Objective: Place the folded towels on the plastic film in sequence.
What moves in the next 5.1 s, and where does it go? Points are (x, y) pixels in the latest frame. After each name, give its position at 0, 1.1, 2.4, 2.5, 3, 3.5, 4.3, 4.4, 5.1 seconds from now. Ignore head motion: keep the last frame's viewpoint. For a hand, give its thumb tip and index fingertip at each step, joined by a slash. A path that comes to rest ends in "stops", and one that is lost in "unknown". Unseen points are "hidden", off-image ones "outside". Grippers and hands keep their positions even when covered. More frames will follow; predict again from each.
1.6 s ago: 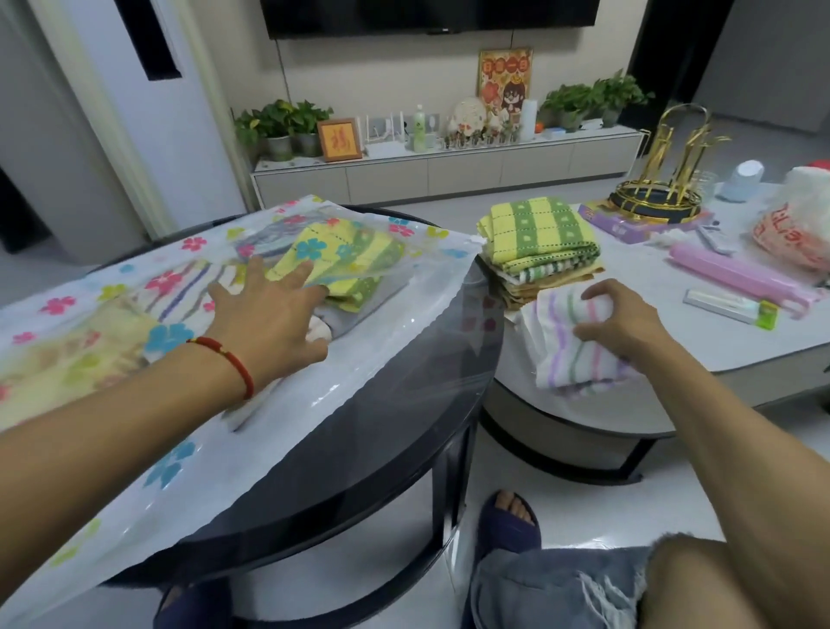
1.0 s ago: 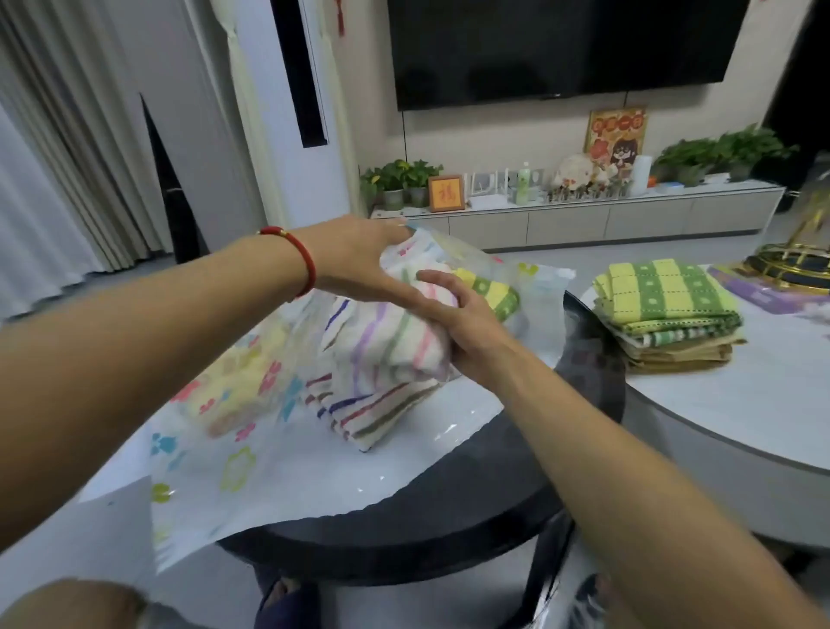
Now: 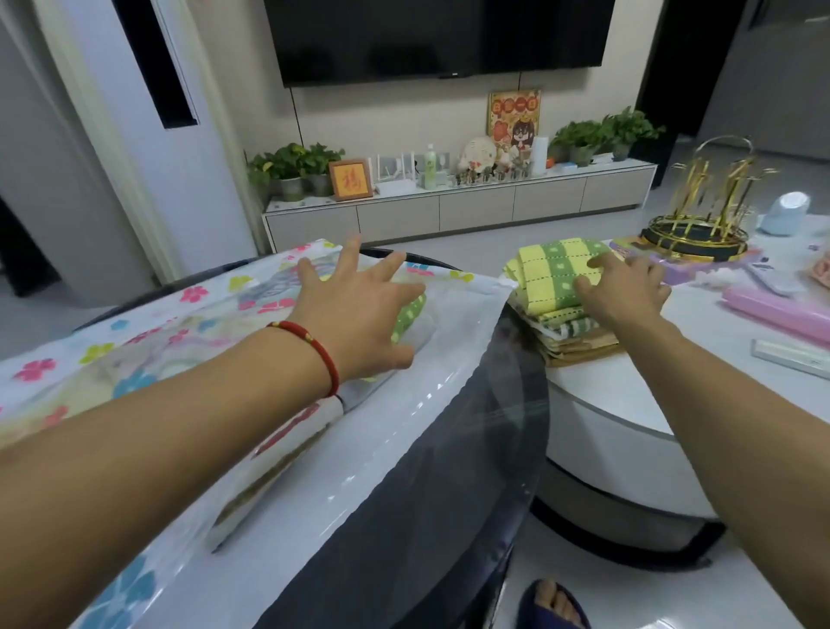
yellow and green checked towel: (560, 272) (561, 409) hidden hidden hidden (300, 305) stops
green and white striped towel: (565, 323) (565, 323) (565, 323) (565, 295) (569, 296) (583, 376) (176, 380) stops
pale yellow towel with SD print: (577, 342) (577, 342) (577, 342) (577, 342) (577, 342) (577, 342) (577, 342) (577, 342) (572, 302)
clear plastic bag with flower print: (240, 383) (80, 498) (175, 437) (190, 430) (235, 402) (105, 473) (68, 498) (95, 508) (243, 392)
left hand: (412, 349)/(426, 284) (200, 415)/(204, 330) (365, 372)/(383, 289) (382, 370)/(400, 298) (407, 350)/(418, 287) (271, 464)/(272, 370) (190, 410)/(194, 231) (237, 422)/(244, 259) (400, 382)/(404, 333)
right hand: (582, 281)/(593, 270) (571, 323)/(533, 308) (585, 321)/(579, 314) (594, 301)/(590, 296) (604, 299)/(601, 268) (587, 313)/(564, 297) (276, 435)/(261, 430) (352, 414)/(338, 415) (597, 299)/(619, 290)

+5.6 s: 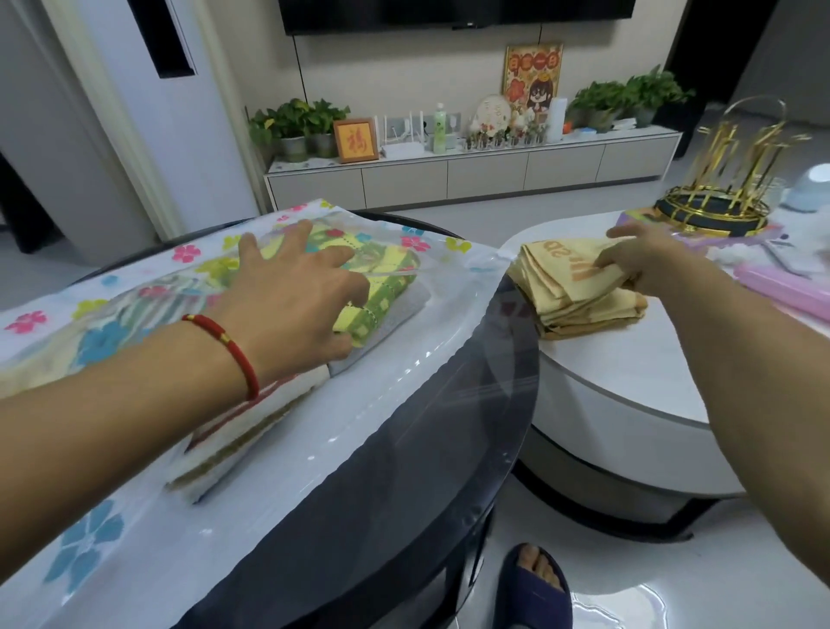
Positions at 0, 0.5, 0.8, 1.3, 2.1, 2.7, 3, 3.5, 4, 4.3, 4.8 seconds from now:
pale yellow towel with SD print: (573, 276) (552, 366) outside outside hidden hidden hidden outside stops
yellow towel with orange lettered band: (594, 315) (594, 315) (594, 315) (594, 315) (567, 285) (570, 277) (586, 293) (124, 412) outside stops
mustard towel with brown dotted trim: (590, 329) (590, 329) (590, 329) (590, 329) (590, 329) (590, 329) (590, 329) (590, 329) (590, 329) (590, 329) (566, 296)
clear plastic bag with flower print: (214, 350) (75, 446) outside outside (166, 377) (203, 358) (116, 396) outside (67, 444) (103, 415) (222, 371)
left hand: (350, 338)/(360, 305) (125, 447)/(112, 376) outside outside (347, 376)/(368, 314) (345, 351)/(373, 262) (259, 413)/(280, 318) (9, 405)/(39, 183) (121, 385)/(133, 211) (297, 390)/(320, 275) (371, 372)/(380, 311)
right hand: (592, 264)/(601, 238) (590, 284)/(553, 251) (263, 365)/(199, 330) (91, 451)/(59, 446) (581, 311)/(584, 301) (607, 276)/(597, 244) (631, 265)/(604, 238) (212, 309)/(172, 287) (242, 403)/(219, 409) (519, 336)/(503, 347) (573, 315)/(575, 305)

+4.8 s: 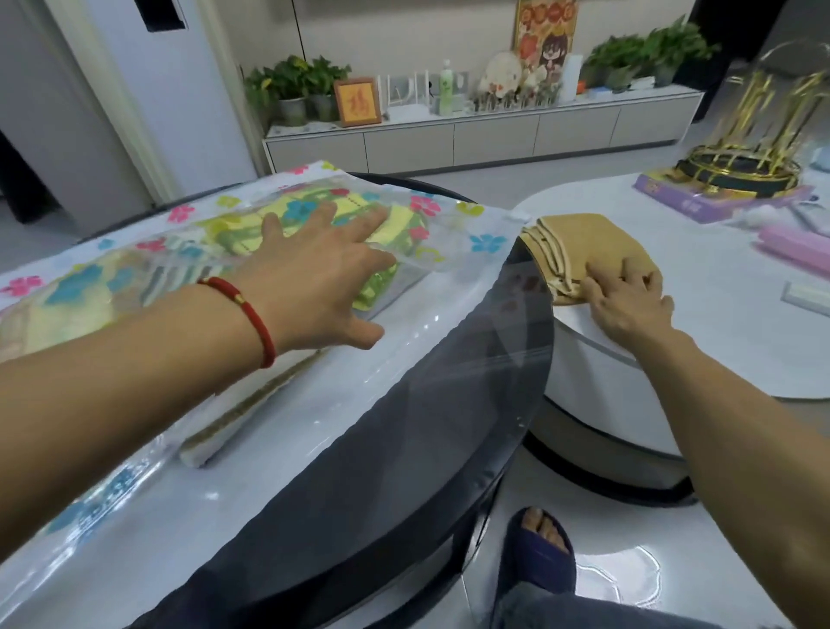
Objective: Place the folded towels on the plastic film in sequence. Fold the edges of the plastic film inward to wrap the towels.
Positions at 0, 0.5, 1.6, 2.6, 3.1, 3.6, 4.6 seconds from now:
mustard towel with brown dotted trim: (586, 254) (650, 287) (596, 406) (192, 221) (169, 334) (245, 240) (249, 284)
clear plastic bag with flower print: (220, 331) (201, 335) (96, 408) (65, 378) (68, 382) (68, 375) (120, 354)
left hand: (378, 333)/(387, 270) (378, 323)/(393, 228) (192, 367)/(189, 243) (144, 219)/(121, 97) (155, 236)/(131, 116) (158, 236)/(135, 116) (176, 508)/(203, 404)
right hand: (588, 278)/(590, 269) (673, 324)/(677, 345) (671, 274)/(600, 247) (269, 264)/(280, 212) (287, 281)/(250, 252) (289, 250)/(311, 213) (327, 416)/(299, 389)

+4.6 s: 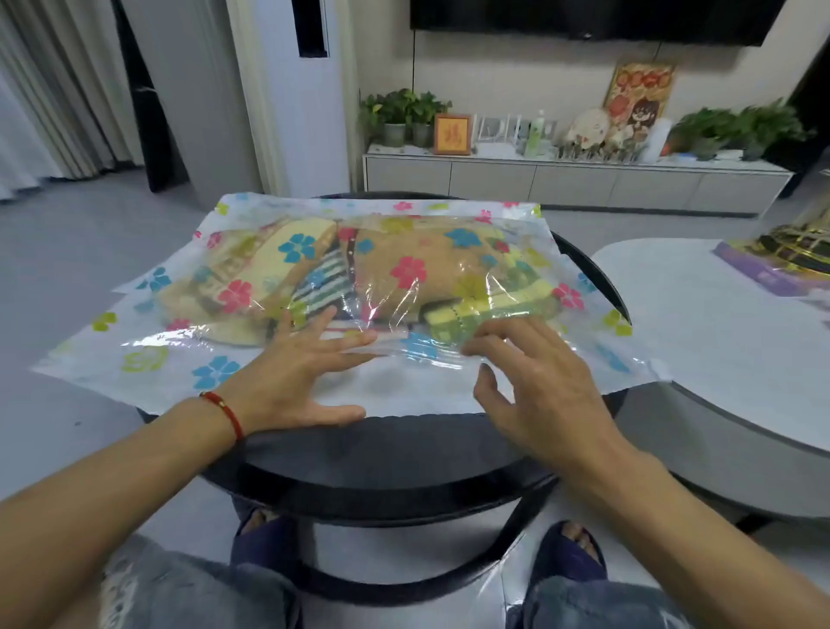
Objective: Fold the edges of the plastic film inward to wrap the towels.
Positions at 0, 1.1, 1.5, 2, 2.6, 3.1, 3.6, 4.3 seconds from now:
clear plastic bag with flower print: (357, 298) (380, 305) (389, 300) (387, 307) (377, 300) (363, 301) (365, 301) (361, 309)
left hand: (364, 411)/(382, 348) (645, 386)/(646, 361) (650, 384)/(637, 380) (588, 388)/(572, 396) (530, 390)/(526, 382) (465, 380)/(460, 377) (340, 383)/(343, 373) (253, 391)/(251, 389)
right hand: (489, 367)/(472, 345) (640, 374)/(642, 376) (634, 371)/(630, 378) (641, 367)/(630, 389) (633, 406)/(599, 384) (509, 398)/(490, 370) (514, 403)/(502, 376) (436, 417)/(402, 392)

